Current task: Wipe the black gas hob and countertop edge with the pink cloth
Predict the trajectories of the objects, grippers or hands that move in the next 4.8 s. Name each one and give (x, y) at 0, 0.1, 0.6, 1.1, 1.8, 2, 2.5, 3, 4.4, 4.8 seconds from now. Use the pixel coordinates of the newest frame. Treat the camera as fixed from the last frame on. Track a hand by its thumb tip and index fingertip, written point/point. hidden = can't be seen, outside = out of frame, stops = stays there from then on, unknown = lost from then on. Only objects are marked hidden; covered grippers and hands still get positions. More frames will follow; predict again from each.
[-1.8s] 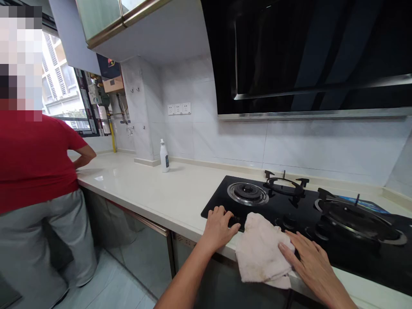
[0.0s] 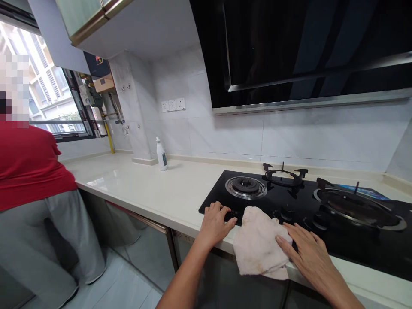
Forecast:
pink cloth: (260, 244) (260, 244) (260, 244) (260, 244) (260, 244) (260, 244) (255, 242) (259, 243) (337, 269) (354, 268)
left hand: (234, 219)/(231, 213) (234, 218)/(230, 213) (234, 219)/(230, 212) (234, 219)/(231, 213) (235, 219)/(233, 213) (236, 220)/(233, 213) (233, 216)/(231, 212) (228, 211)/(228, 209) (228, 214)/(227, 208) (228, 214)/(228, 209)
right hand: (279, 242)/(279, 228) (279, 242)/(278, 228) (279, 242)/(278, 227) (279, 242)/(278, 227) (279, 241)/(278, 227) (279, 239)/(275, 221) (248, 231)/(249, 214) (259, 228)/(254, 222) (345, 252)/(335, 241) (364, 249)/(358, 242)

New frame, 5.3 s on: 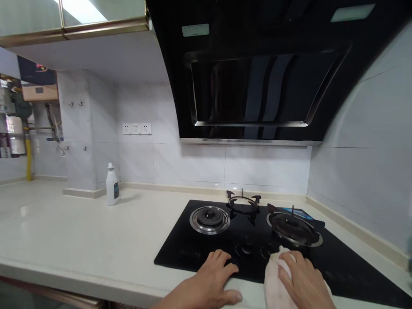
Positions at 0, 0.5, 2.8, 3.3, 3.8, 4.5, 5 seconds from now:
pink cloth: (283, 282) (265, 276) (300, 273) (296, 261) (279, 250) (257, 236) (243, 230)
left hand: (240, 303)/(242, 274) (245, 290)/(249, 265) (235, 264)/(236, 258) (237, 265)/(238, 257) (239, 266)/(239, 257) (239, 268)/(239, 258) (241, 269)/(240, 259)
right hand: (284, 266)/(280, 260) (264, 274)/(259, 266) (297, 254)/(297, 251) (282, 236)/(280, 235) unknown

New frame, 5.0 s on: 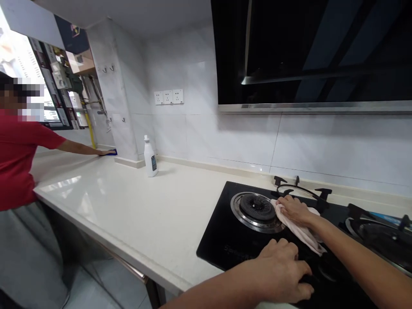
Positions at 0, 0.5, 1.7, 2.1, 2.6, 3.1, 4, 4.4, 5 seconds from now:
pink cloth: (299, 227) (296, 232) (303, 280) (297, 270) (284, 239) (273, 237) (219, 215) (199, 213) (193, 237)
left hand: (318, 297)/(309, 276) (317, 285)/(311, 269) (315, 286)/(308, 256) (305, 261)/(301, 241) (290, 232)/(283, 219) (277, 232)/(272, 215) (215, 208)/(213, 198) (196, 209)/(193, 200) (189, 231)/(189, 218)
right hand: (277, 212)/(279, 205) (277, 221)/(278, 212) outside outside outside outside outside outside outside

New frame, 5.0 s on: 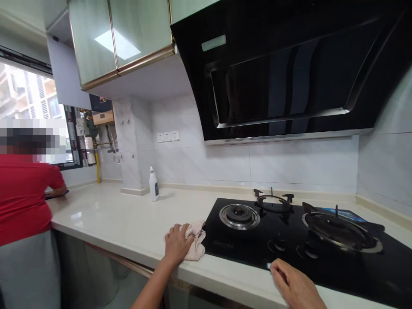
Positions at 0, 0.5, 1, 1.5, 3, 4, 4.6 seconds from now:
pink cloth: (192, 240) (192, 248) (191, 252) (160, 236) (187, 240) (203, 236) (271, 256)
left hand: (189, 235)/(189, 227) (187, 244)/(187, 233) (183, 248)/(185, 236) (157, 232)/(151, 226) (181, 234)/(178, 226) (204, 230)/(201, 221) (277, 261)/(272, 240)
right hand: (272, 270)/(275, 280) (281, 293)/(277, 282) outside/(281, 287) outside/(278, 286) outside/(280, 286) outside/(281, 288) outside/(281, 290)

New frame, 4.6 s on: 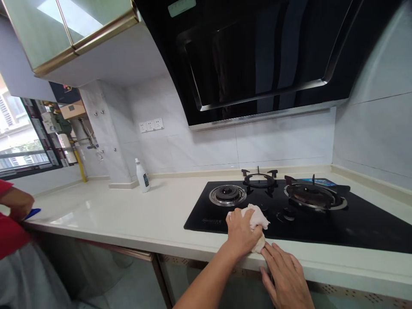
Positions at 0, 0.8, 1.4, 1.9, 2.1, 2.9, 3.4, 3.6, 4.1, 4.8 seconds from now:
pink cloth: (254, 225) (241, 240) (241, 243) (241, 244) (242, 245) (246, 247) (272, 256) (260, 256) (213, 246) (260, 252)
left hand: (259, 228)/(254, 212) (238, 244)/(237, 225) (238, 252)/(235, 230) (238, 253)/(235, 231) (238, 253)/(235, 231) (243, 253)/(239, 231) (274, 272)/(266, 245) (251, 265)/(250, 240) (226, 236)/(219, 226) (252, 261)/(252, 237)
right hand: (267, 267)/(261, 251) (265, 268)/(261, 250) (264, 268)/(261, 250) (265, 268)/(261, 250) (264, 268)/(261, 250) (310, 265)/(307, 248) (316, 268)/(312, 249) stops

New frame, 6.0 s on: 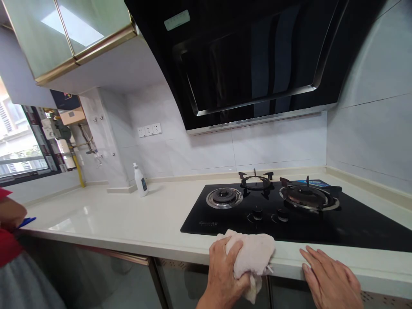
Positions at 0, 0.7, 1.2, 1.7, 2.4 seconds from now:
pink cloth: (251, 257) (246, 257) (243, 257) (242, 257) (238, 256)
left hand: (237, 271)/(242, 245) (230, 272)/(236, 244) (227, 272)/(233, 244) (226, 272)/(232, 244) (225, 264)/(230, 238)

